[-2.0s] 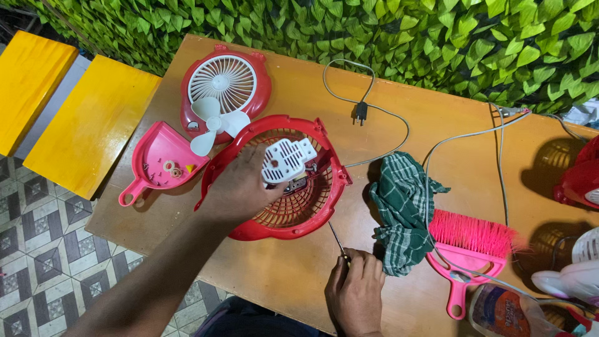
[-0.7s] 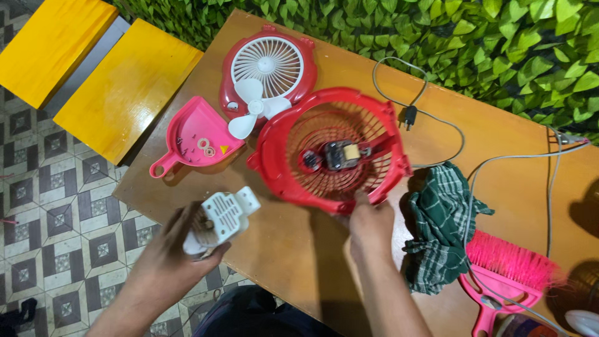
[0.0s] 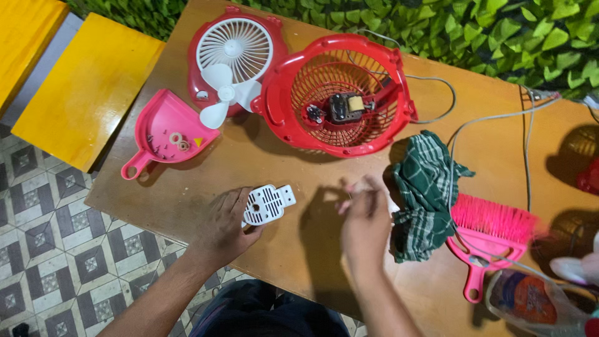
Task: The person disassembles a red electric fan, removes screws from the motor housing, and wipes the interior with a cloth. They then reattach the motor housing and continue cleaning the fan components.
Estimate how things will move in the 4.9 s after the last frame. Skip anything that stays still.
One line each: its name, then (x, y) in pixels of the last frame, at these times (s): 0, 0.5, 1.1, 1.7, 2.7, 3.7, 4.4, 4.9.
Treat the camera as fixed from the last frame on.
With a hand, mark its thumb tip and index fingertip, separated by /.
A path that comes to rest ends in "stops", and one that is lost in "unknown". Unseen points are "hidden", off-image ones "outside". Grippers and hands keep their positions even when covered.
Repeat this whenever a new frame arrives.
white slotted motor cover: (266, 204) (256, 210) (257, 207) (261, 210) (258, 212) (259, 209) (258, 205) (254, 206)
left hand: (260, 227)/(252, 188) (252, 232)/(246, 191) (243, 226)/(247, 187) (247, 228)/(250, 190) (246, 232)/(244, 192) (247, 232)/(240, 191) (237, 217)/(234, 200) (231, 209)/(235, 197)
right hand: (361, 190)/(363, 176) (275, 231)/(291, 196) (279, 223)/(290, 200) (289, 215)/(296, 206) (284, 211)/(289, 204) (286, 209)/(289, 207) (283, 201)/(290, 218) (278, 193)/(291, 220)

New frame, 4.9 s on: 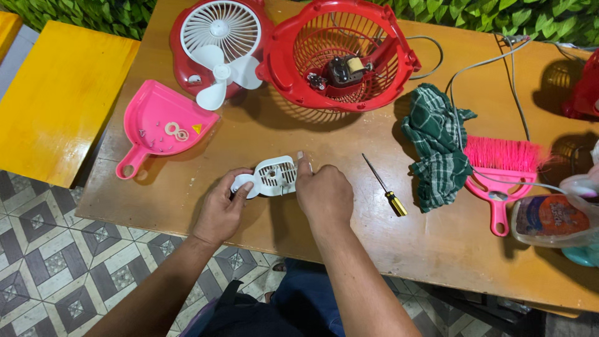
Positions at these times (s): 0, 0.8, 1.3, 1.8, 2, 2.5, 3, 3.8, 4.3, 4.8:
white slotted motor cover: (274, 177) (275, 173) (275, 173) (275, 174) (272, 174) (259, 153) (256, 144) (240, 147) (231, 144) (227, 136)
yellow-handled screwdriver: (387, 192) (387, 192) (387, 192) (387, 192) (387, 192) (381, 176) (386, 190) stops
left hand: (250, 185)/(250, 174) (241, 181)/(248, 171) (242, 180)/(250, 170) (239, 179)/(248, 168) (232, 176)/(242, 166) (218, 170)/(223, 166) (224, 166)/(230, 163) (205, 171)/(214, 168) (200, 172)/(208, 167) (208, 170)/(213, 160)
right hand: (301, 154)/(314, 184) (305, 173)/(310, 165) (303, 173)/(311, 169) (303, 177)/(312, 173) (302, 178)/(311, 173) (376, 189)/(388, 179) (304, 175)/(312, 161) (304, 170)/(306, 168) (300, 169)/(299, 159) (303, 174)/(301, 162)

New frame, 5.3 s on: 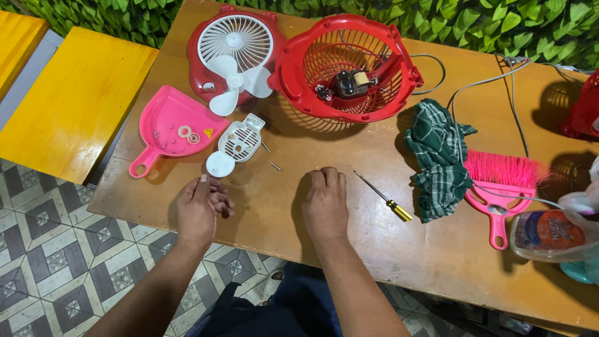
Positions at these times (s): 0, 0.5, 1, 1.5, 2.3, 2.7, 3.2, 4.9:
left hand: (204, 175)/(217, 185) (232, 186)/(239, 201) (242, 190)/(245, 201) (243, 192)/(245, 202) (232, 182)/(243, 195) (238, 181)/(239, 198) (242, 182)/(242, 198) (248, 181)/(258, 197)
right hand: (317, 190)/(311, 174) (318, 186)/(316, 172) (317, 184)/(316, 176) (314, 183)/(313, 175) (238, 197)/(236, 186) (238, 201)/(237, 188) (271, 167)/(281, 155) (242, 205)/(242, 193)

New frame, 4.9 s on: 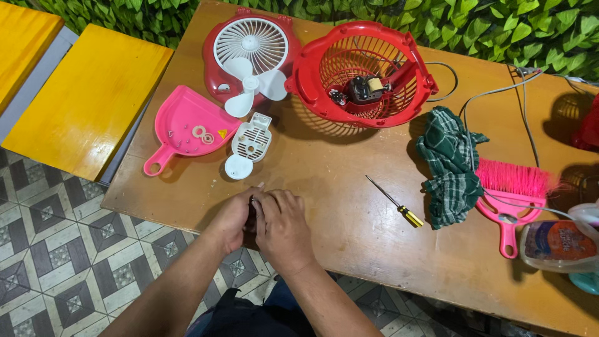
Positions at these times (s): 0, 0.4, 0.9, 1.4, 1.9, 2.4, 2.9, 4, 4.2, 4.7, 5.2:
left hand: (261, 183)/(270, 200) (260, 177)/(282, 189) (223, 176)/(224, 174) (171, 117)/(170, 125) (173, 122)/(162, 115) (180, 129)/(167, 110) (201, 167)/(189, 141) (326, 207)/(321, 173) (327, 207)/(322, 173) (330, 209)/(325, 174) (334, 211)/(327, 176)
right hand: (257, 207)/(258, 195) (271, 205)/(268, 194) (331, 203)/(334, 196) (338, 209)/(341, 199) (335, 210)/(340, 199) (336, 213)/(341, 202) (356, 212)/(372, 193) (425, 210)/(448, 193) (426, 211)/(449, 193) (438, 212)/(475, 196) (440, 214)/(472, 198)

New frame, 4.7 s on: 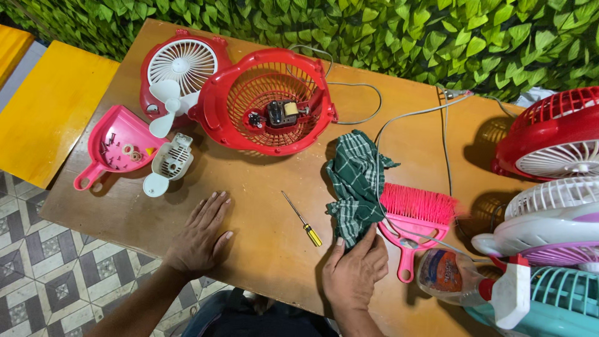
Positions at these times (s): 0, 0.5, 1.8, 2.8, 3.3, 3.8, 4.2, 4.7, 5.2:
red fan housing with grille: (266, 103) (266, 103) (256, 119) (236, 166) stops
yellow-handled screwdriver: (305, 224) (305, 224) (303, 232) (357, 185) (318, 177) (316, 176) (315, 179) (307, 173) (274, 150)
black fan motor with coil: (283, 112) (283, 112) (283, 112) (283, 112) (283, 112) (263, 165) (260, 167) (258, 168) (250, 167)
left hand: (228, 234)/(226, 199) (231, 236)/(227, 202) (221, 174)/(226, 151) (215, 195)/(211, 188) (236, 184)/(222, 154) (253, 167)/(249, 163) (248, 170)/(242, 170) (237, 162)/(238, 161) (237, 161)/(241, 164)
right hand: (338, 241)/(377, 226) (339, 243)/(376, 228) (320, 258)/(326, 239) (382, 177)/(366, 181) (336, 166)/(323, 170) (331, 165)/(318, 171) (329, 168)/(317, 176) (306, 166)/(299, 169) (264, 148)/(270, 151)

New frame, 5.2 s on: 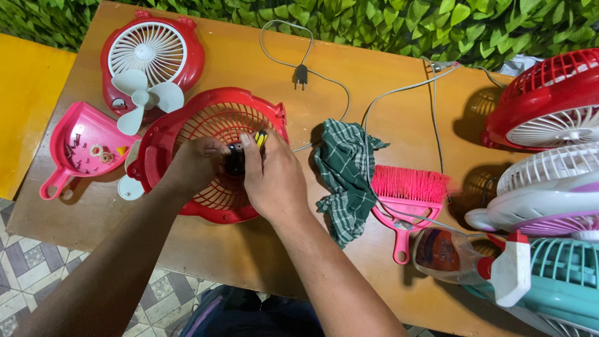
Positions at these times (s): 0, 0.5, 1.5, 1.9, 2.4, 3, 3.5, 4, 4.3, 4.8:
yellow-handled screwdriver: (257, 140) (312, 176) (318, 206) stops
black fan motor with coil: (236, 159) (249, 158) (247, 158) (248, 158) (246, 158) (228, 158) stops
left hand: (221, 154)/(226, 157) (233, 166)/(235, 156) (238, 167)/(232, 150) (236, 163)/(235, 155) (235, 168)/(233, 157) (226, 160)/(226, 158) (224, 155)/(227, 157) (221, 148)/(222, 149) (221, 145)/(223, 144) (219, 146)/(215, 148)
right hand: (246, 140)/(254, 142) (325, 162)/(316, 176) (278, 196)/(298, 189) (261, 185)/(268, 196) (263, 184)/(275, 200) (233, 178)/(238, 147) stops

